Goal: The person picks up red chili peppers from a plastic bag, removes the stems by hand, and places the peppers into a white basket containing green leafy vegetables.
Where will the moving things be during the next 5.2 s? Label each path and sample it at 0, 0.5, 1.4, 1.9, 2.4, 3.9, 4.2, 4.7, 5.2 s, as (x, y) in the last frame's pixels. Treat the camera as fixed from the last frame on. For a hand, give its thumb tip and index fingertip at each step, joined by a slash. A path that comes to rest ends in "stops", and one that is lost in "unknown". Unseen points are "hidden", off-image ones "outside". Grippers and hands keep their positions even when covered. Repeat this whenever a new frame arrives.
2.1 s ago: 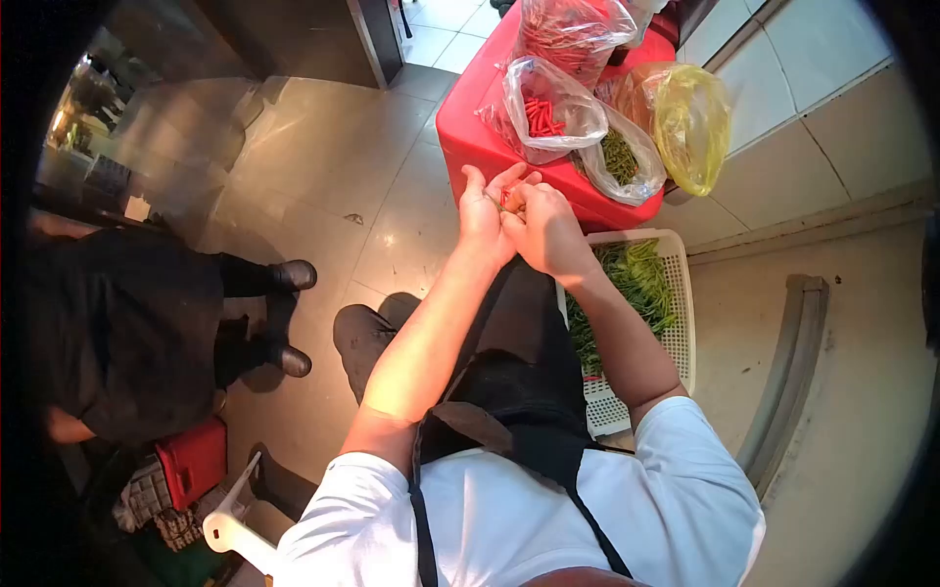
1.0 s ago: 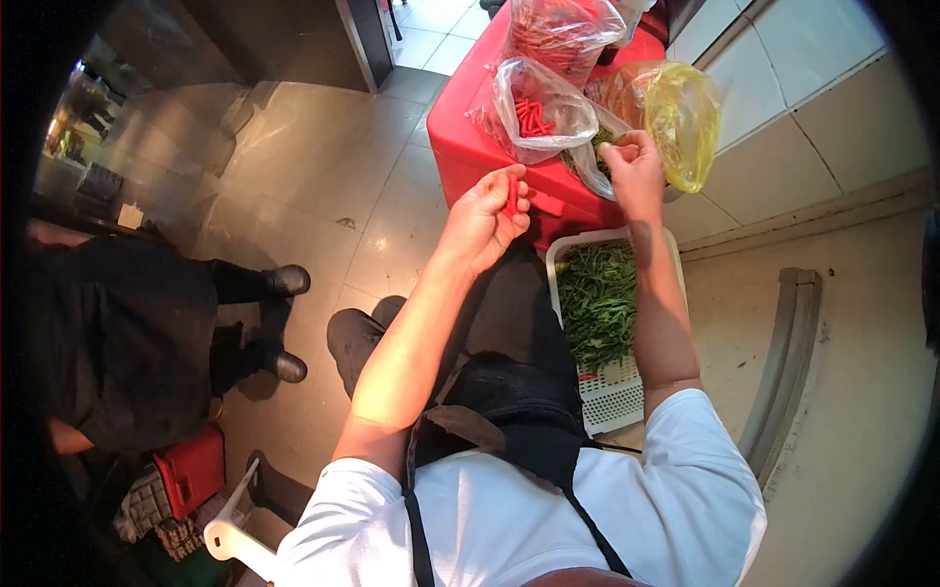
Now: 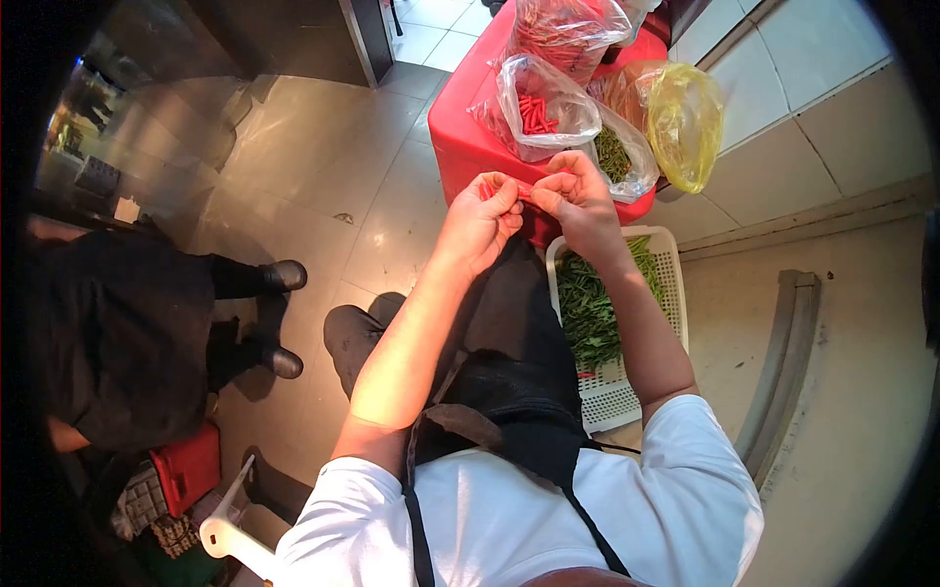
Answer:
small clear bag of red chilies: (542, 109) (542, 109) (531, 88) (529, 96) (532, 99) (520, 110) stops
left hand: (511, 179)/(508, 182) (536, 172)/(543, 167) (484, 45)/(482, 51) (483, 40)/(492, 50) (497, 74)/(502, 79) (468, 210)/(446, 194) (443, 248)/(426, 231) (455, 244)/(441, 229) (412, 266)/(402, 254)
right hand: (538, 190)/(546, 171) (622, 152)/(634, 136) (577, 73)/(581, 77) (568, 86)/(575, 88) (570, 91)/(588, 87) (660, 117)/(647, 115) (653, 117)/(640, 115) (653, 117)/(642, 115) (659, 114)/(666, 105)

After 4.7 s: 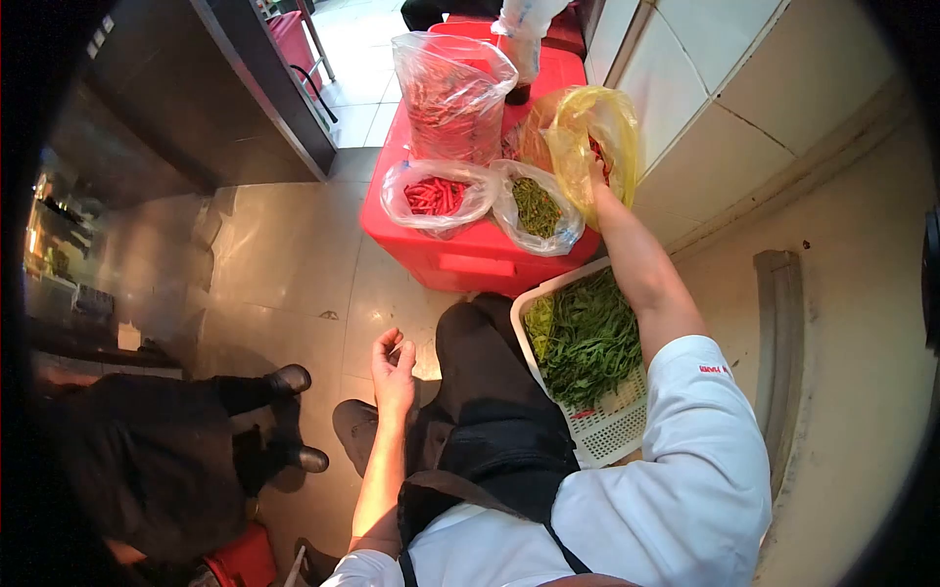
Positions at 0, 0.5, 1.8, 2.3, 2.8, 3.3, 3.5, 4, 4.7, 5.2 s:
bunch of red chilies with green stems: hidden hidden (614, 126) (638, 114) (521, 227) (436, 300) (418, 309) (398, 336) (409, 318) (514, 206)
left hand: (409, 343)/(396, 330) (381, 369)/(371, 358) (403, 368)/(394, 356) (417, 356)/(409, 342) (499, 273)/(504, 236) (387, 286)/(401, 270) (367, 300)/(377, 282) (359, 341)/(373, 307) (418, 345)/(444, 346) (514, 226)/(518, 234)
right hand: (576, 147)/(567, 148) (580, 143)/(588, 129) (603, 127)/(607, 123) (628, 111)/(635, 107) (524, 204)/(528, 192) (459, 265)/(455, 265) (442, 265)/(438, 267) (421, 259)/(416, 276) (380, 285)/(384, 287) (512, 179)/(508, 186)

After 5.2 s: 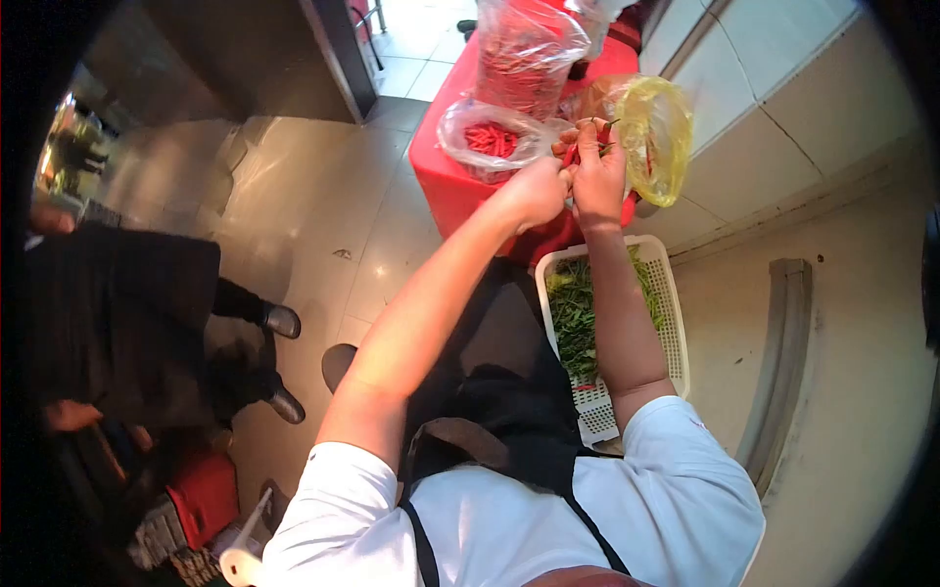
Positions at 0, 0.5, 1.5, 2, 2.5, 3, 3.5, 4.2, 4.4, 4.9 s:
bunch of red chilies with green stems: (579, 151) (628, 144) (556, 159) (453, 221) (457, 261) (453, 276) (470, 259) (484, 245) (480, 239) (479, 261)
left hand: (574, 170)/(572, 181) (599, 164)/(605, 164) (538, 198)/(540, 204) (430, 216)/(447, 197) (442, 241)/(459, 218) (442, 251)/(456, 241) (447, 237)/(473, 232) (461, 225)/(486, 221) (463, 225)/(487, 220) (465, 237)/(484, 234)
right hand: (585, 123)/(579, 130) (655, 100)/(652, 111) (572, 101)/(568, 117) (445, 206)/(451, 195) (452, 229)/(448, 215) (443, 249)/(438, 220) (572, 170)/(493, 173) (551, 194)/(547, 179) (475, 262)/(491, 204) (585, 160)/(593, 161)

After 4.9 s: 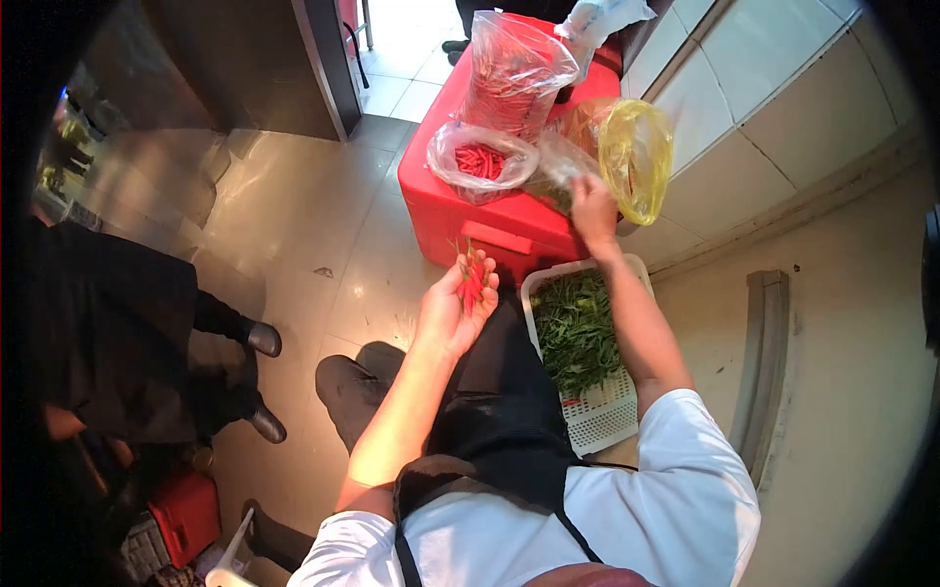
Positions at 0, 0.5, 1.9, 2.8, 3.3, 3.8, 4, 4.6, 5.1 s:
bunch of red chilies with green stems: (472, 279) (469, 269) (450, 246) (471, 256) (463, 266) (454, 266) (458, 265) (460, 275) (466, 275)
left hand: (458, 255)/(477, 253) (451, 247)/(472, 244) (424, 236)/(455, 222) (452, 243)/(475, 239) (452, 248)/(471, 247) (439, 247)/(461, 247) (447, 248)/(463, 248) (469, 261)/(473, 262) (477, 265)/(481, 267)
right hand: (570, 181)/(577, 182) (524, 227)/(530, 205) (468, 282)/(461, 261) (474, 262)/(484, 234) (483, 248)/(483, 225) (472, 252)/(472, 221) (470, 247)/(466, 240) (481, 244)/(477, 245) (489, 250)/(485, 257)

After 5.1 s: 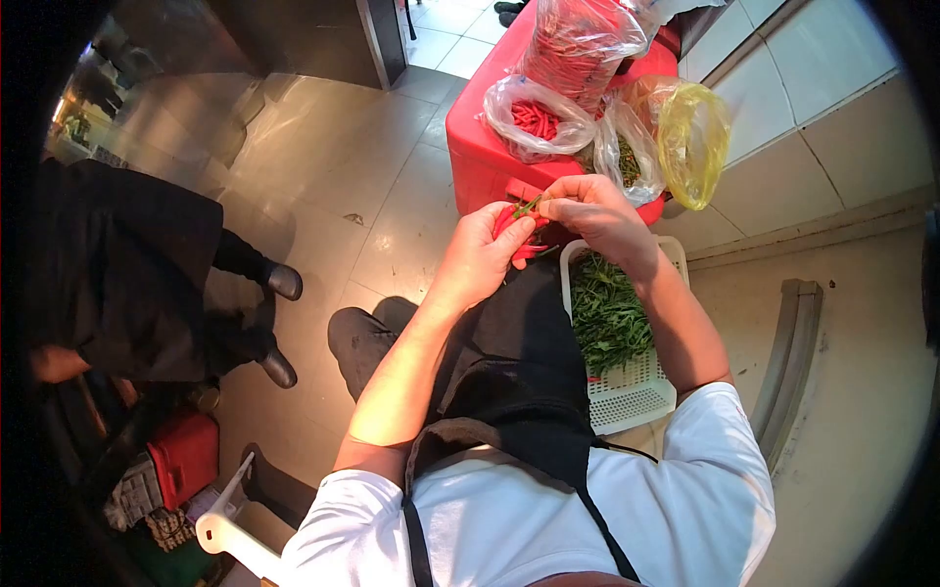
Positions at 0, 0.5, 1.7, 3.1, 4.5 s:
bunch of red chilies with green stems: (519, 230) (529, 233) (527, 243) (525, 252) (527, 237)
left hand: (532, 221)/(534, 225) (542, 217)/(546, 222) (537, 225)/(543, 235) (535, 229)/(546, 243) (528, 216)/(542, 226)
right hand: (548, 206)/(541, 214) (636, 153)/(640, 142) (588, 169)/(583, 189) (590, 170)/(585, 186) (606, 165)/(609, 160)

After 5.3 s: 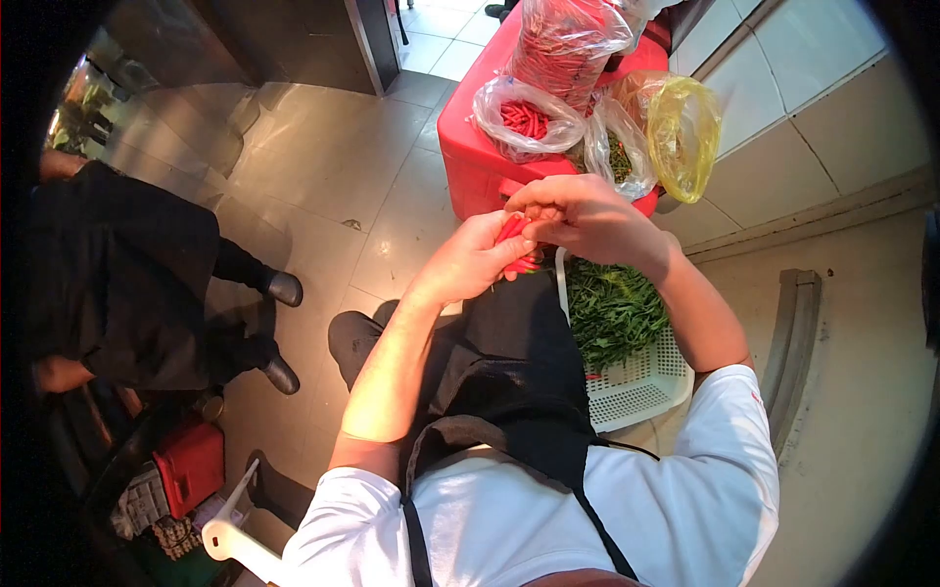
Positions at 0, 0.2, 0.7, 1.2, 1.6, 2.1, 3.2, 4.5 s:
bunch of red chilies with green stems: (515, 242) (515, 242) (497, 226) (476, 209) (484, 213) (498, 220) (484, 206) (470, 207)
left hand: (536, 238)/(540, 236) (537, 241)/(536, 242) (487, 203)/(506, 209) (459, 193)/(483, 188) (482, 204)/(490, 196) (494, 214)/(503, 208) (485, 205)/(488, 196) (469, 198)/(472, 195)
right hand: (535, 225)/(524, 215) (524, 222)/(518, 213) (550, 114)/(550, 105) (531, 130)/(530, 121) (496, 202)/(492, 192) (512, 164)/(505, 164) (493, 192)/(488, 189) (609, 121)/(616, 117)

